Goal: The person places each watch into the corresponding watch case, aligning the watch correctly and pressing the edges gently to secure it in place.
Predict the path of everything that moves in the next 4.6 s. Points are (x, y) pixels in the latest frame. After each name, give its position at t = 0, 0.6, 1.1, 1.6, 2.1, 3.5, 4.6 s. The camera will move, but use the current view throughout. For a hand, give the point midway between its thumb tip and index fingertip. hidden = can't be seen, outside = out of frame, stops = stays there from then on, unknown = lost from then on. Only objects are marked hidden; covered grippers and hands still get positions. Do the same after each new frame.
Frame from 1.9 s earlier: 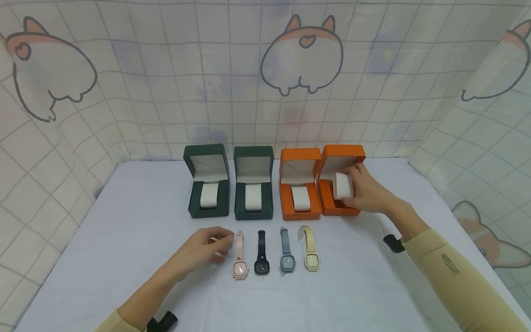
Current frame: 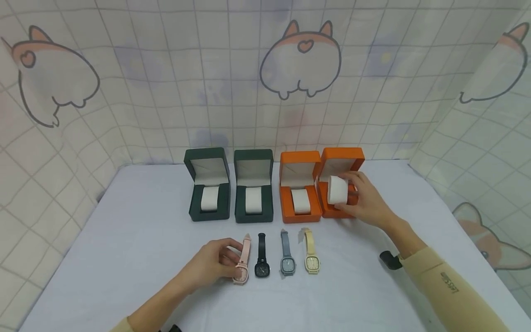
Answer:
pink wristwatch: (241, 267) (237, 249) (240, 236) (244, 231) (250, 223) (268, 217) (274, 214)
white watch cushion: (338, 191) (332, 192) (325, 195) (315, 198) (303, 202) (285, 214) (285, 210)
left hand: (245, 257) (238, 242) (241, 231) (244, 226) (249, 218) (267, 213) (272, 213)
right hand: (333, 190) (329, 192) (322, 194) (313, 196) (303, 200) (282, 211) (282, 207)

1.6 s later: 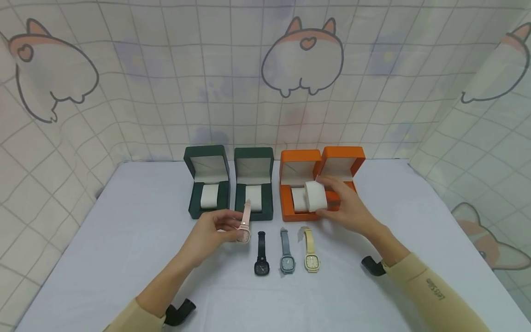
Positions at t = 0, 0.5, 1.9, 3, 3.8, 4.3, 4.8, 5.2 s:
pink wristwatch: (244, 230) (250, 222) (269, 216) (274, 213) (275, 209) stops
white watch cushion: (315, 196) (304, 200) (285, 212) (285, 208) stops
left hand: (245, 224) (250, 216) (268, 211) stops
right hand: (313, 195) (303, 199) (283, 210) (283, 206) stops

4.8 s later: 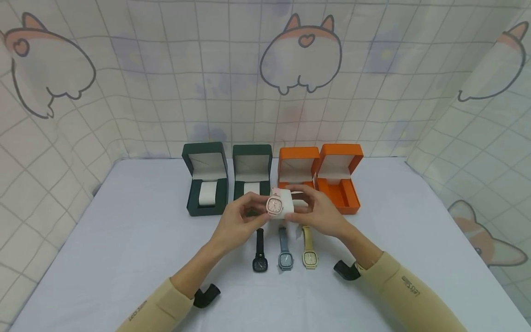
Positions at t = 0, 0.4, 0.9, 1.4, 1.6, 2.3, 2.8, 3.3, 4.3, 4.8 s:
white watch cushion: (285, 204) (283, 204) (282, 207) (280, 207) (279, 205) (276, 206) stops

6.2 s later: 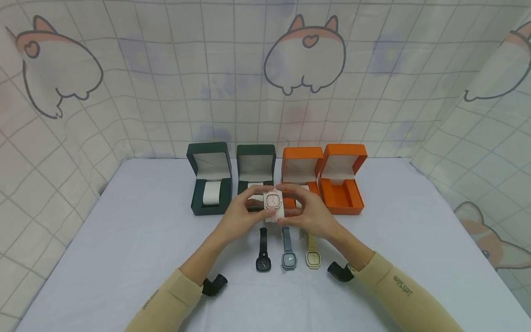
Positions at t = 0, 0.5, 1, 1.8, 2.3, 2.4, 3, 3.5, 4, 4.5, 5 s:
pink wristwatch: (273, 201) (274, 204) (275, 203) (285, 204) (308, 198) (311, 199) (335, 188) (343, 186) (344, 187) stops
white watch cushion: (275, 207) (275, 206) (276, 205) (285, 205) (307, 199) (309, 199) (332, 190) (343, 189) stops
left hand: (273, 199) (275, 202) (275, 202) (275, 204) (272, 208) (272, 209) (270, 216) (269, 219) (270, 221) (268, 222) (265, 223)
right hand: (276, 203) (277, 203) (278, 203) (286, 202) (307, 199) (310, 198) (332, 188) (341, 187) (341, 188) stops

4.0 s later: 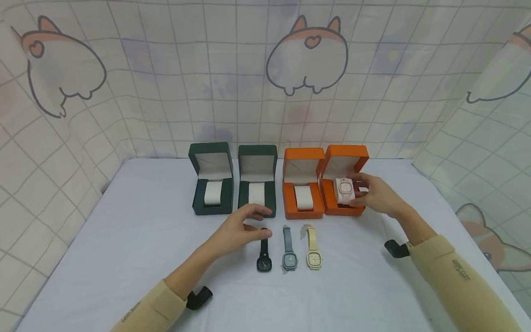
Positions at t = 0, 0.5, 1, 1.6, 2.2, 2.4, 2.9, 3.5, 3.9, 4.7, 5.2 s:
black wristwatch: (264, 258) (264, 258) (264, 258) (264, 258) (264, 258) (264, 258) (264, 258) (264, 257) (265, 257) (264, 245) (263, 237)
left hand: (271, 221) (269, 222) (266, 224) (262, 232) (261, 235) (260, 239) (262, 248) (263, 253) (263, 252) (263, 237) (261, 229)
right hand: (342, 189) (340, 189) (340, 192) (346, 184) (322, 186) (311, 189) (300, 194) (298, 196) (297, 196) (299, 190) (301, 188)

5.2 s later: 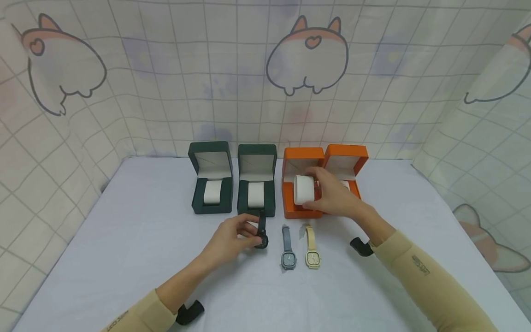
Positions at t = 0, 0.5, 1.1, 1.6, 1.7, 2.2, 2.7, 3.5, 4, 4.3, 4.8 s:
black wristwatch: (262, 236) (263, 229) (266, 224) (271, 222) (272, 222) (274, 216) (275, 211) (276, 207) (278, 203) stops
white watch cushion: (304, 190) (298, 197) (286, 212) (285, 216) (285, 216) (286, 210) (287, 208) (288, 208) (288, 205) stops
left hand: (261, 228) (262, 221) (263, 216) (269, 214) (269, 213) (271, 210) (273, 211) (274, 208) (278, 206) stops
right hand: (301, 187) (295, 195) (285, 208) (283, 213) (282, 212) (284, 208) (286, 203) (289, 203) stops

